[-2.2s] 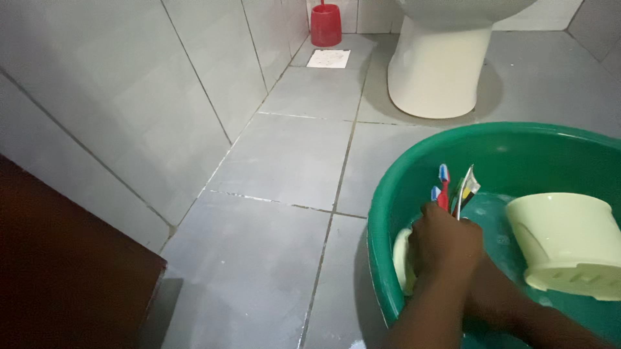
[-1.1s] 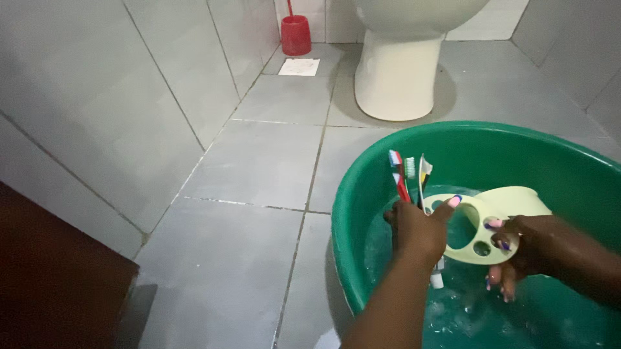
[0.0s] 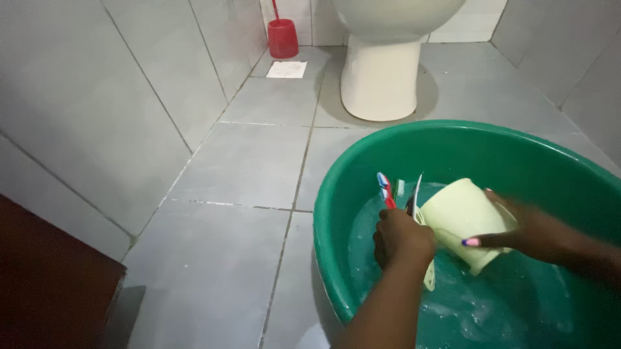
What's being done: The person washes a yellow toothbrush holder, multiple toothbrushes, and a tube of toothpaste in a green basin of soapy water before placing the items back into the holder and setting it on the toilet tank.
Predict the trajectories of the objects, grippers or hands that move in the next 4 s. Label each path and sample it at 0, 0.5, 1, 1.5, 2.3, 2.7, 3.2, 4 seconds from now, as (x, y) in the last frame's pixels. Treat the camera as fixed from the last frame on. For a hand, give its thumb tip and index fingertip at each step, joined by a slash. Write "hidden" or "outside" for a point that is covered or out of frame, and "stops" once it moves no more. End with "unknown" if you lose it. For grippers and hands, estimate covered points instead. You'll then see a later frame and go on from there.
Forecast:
yellow toothbrush holder cup: (466, 223) (436, 224) (441, 240) (432, 181) (461, 230) (489, 203) (604, 147) hidden
yellow holder lid with holes: (428, 264) (433, 287) (433, 283) (433, 277) (425, 278) (438, 252) (471, 149) outside
bunch of toothbrushes: (390, 199) (386, 215) (383, 217) (384, 212) (384, 210) (394, 200) (435, 158) (529, 11)
black and silver toothpaste tube: (414, 202) (412, 214) (406, 216) (407, 213) (407, 213) (416, 199) (465, 178) (606, 16)
left hand: (422, 231)/(396, 224) (426, 246)/(406, 237) (424, 240)/(391, 222) (406, 236)/(393, 233) (410, 237)/(393, 235) (418, 228)/(398, 223) (450, 208)/(429, 186) (610, 88)/(507, 66)
right hand: (467, 240)/(495, 196) (440, 255)/(440, 181) (426, 242)/(420, 185) (441, 190)/(450, 182) (444, 273)/(441, 252) (462, 239)/(467, 239) (556, 174)/(546, 186) outside

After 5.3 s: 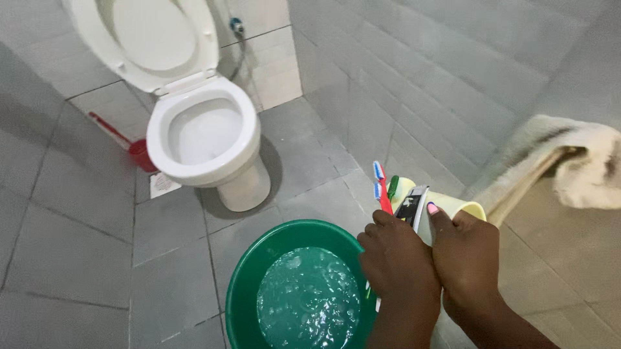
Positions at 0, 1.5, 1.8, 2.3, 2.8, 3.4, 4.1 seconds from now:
yellow toothbrush holder cup: (446, 208) (517, 272) (521, 313) outside outside outside outside
yellow holder lid with holes: hidden (467, 322) (461, 335) outside (383, 298) (411, 296) (417, 286)
bunch of toothbrushes: (385, 197) (467, 207) (478, 228) (442, 280) (382, 286) (419, 287) (422, 273)
black and silver toothpaste tube: (411, 208) (483, 223) (491, 248) (451, 301) (372, 284) (392, 278) (395, 266)
left hand: (414, 235)/(390, 230) (480, 268)/(461, 254) (478, 293)/(469, 273) (434, 336)/(432, 326) (396, 344)/(401, 332) (408, 336)/(407, 332) (414, 320)/(411, 317)
right hand: (433, 210)/(429, 238) (527, 276)/(514, 301) (533, 322)/(526, 344) outside outside outside (423, 347)/outside

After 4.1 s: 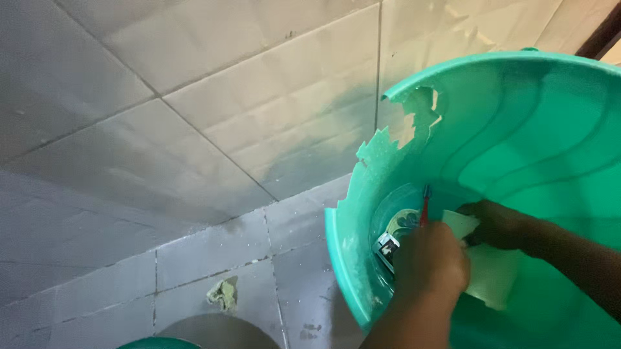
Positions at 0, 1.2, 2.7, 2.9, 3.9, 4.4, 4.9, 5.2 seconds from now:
yellow toothbrush holder cup: (488, 264) (514, 233) (430, 206) (437, 202) (421, 247) (413, 236) (460, 238) (489, 229)
yellow holder lid with holes: (403, 225) (416, 225) hidden hidden hidden hidden hidden hidden
bunch of toothbrushes: (424, 213) (449, 220) (420, 224) stops
black and silver toothpaste tube: (390, 252) (451, 243) (520, 276) stops
left hand: (459, 252)/(447, 253) (468, 279)/(460, 284) (444, 197)/(376, 205) (453, 191)/(383, 200) (419, 215)/(370, 229) (422, 210)/(366, 219) (426, 199)/(378, 232) (423, 192)/(437, 208)
right hand: (461, 247)/(456, 218) (452, 280)/(451, 263) (481, 208)/(481, 215) (475, 206)/(476, 212) (461, 203)/(474, 218) (460, 203)/(467, 210) (470, 159)/(459, 174) (503, 164)/(496, 189)

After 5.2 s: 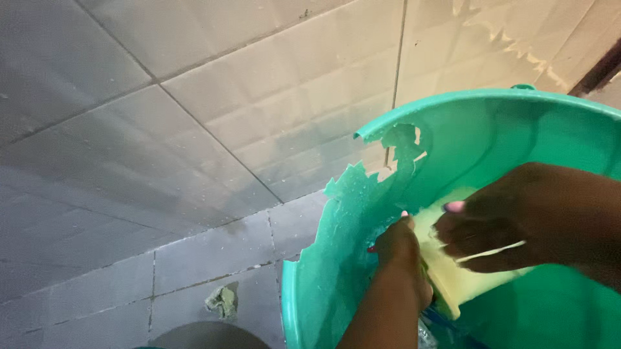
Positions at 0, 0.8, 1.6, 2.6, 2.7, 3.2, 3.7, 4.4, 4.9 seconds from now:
yellow toothbrush holder cup: (461, 257) (468, 249) (433, 229) (424, 237) (425, 239) (407, 203) (406, 191) (407, 196) (406, 191)
black and silver toothpaste tube: (425, 334) (425, 334) (425, 334) (425, 334) (425, 334) (425, 334) (425, 334) (455, 264) (463, 245)
left hand: (399, 212)/(413, 230) (433, 192)/(405, 220) (447, 209)/(378, 224) (400, 203)/(416, 226) (406, 203)/(435, 220) (428, 205)/(357, 199) (432, 217)/(362, 184) (427, 226)/(363, 184) (435, 221)/(366, 190)
right hand: (467, 197)/(461, 220) (474, 194)/(482, 187) (459, 248)/(461, 240) (440, 200)/(429, 217) (440, 229)/(425, 225) (440, 241)/(442, 241) (387, 259)/(376, 227) (429, 258)/(434, 248) (453, 241)/(449, 243)

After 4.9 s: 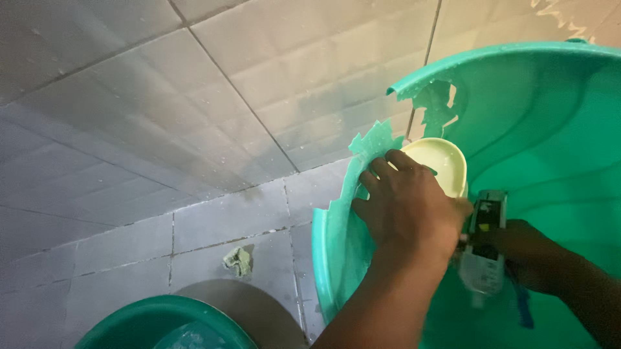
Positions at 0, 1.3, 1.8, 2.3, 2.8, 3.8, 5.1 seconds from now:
yellow toothbrush holder cup: (435, 173) (439, 184) (442, 222) (493, 273) (532, 276) (474, 266) (467, 255)
yellow holder lid with holes: hidden hidden (521, 245) outside outside (571, 307) (594, 282)
black and silver toothpaste tube: (484, 242) (487, 229) (487, 229) (487, 229) hidden hidden hidden
left hand: (460, 209)/(391, 165) (468, 206)/(395, 165) (413, 188)/(381, 212) (398, 232)/(448, 235) (460, 206)/(546, 235) (422, 217)/(499, 253) (412, 214)/(483, 250)
right hand: (473, 239)/(468, 241) (393, 251)/(408, 165) (475, 221)/(468, 194) outside/(605, 221) outside outside (552, 321)/(559, 281)

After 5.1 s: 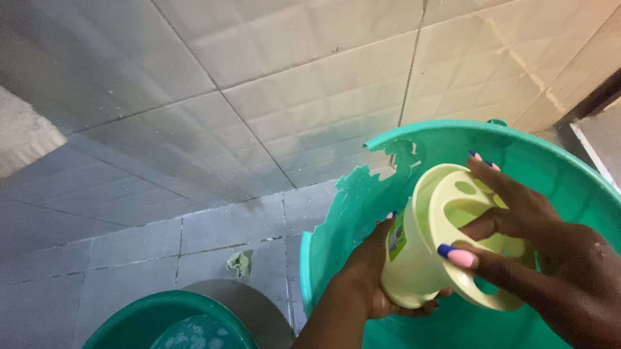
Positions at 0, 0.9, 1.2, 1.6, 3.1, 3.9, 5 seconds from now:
yellow toothbrush holder cup: (427, 242) (426, 240) (428, 223) (445, 244) (413, 226) (414, 227) (407, 252)
yellow holder lid with holes: (480, 238) (466, 225) (472, 207) (468, 225) (436, 215) (434, 211) (426, 242)
black and silver toothpaste tube: hidden hidden hidden hidden hidden (451, 329) (529, 265)
left hand: (390, 215)/(437, 240) (378, 206)/(418, 226) (380, 200)/(408, 217) (424, 189)/(397, 217) (426, 206)/(369, 226) (423, 204)/(370, 228) (420, 221)/(395, 228)
right hand: (459, 259)/(467, 241) (457, 240)/(465, 202) (462, 217)/(495, 178) (446, 237)/(463, 214) (445, 287)/(453, 279) (426, 312)/(432, 310) (517, 261)/(535, 278)

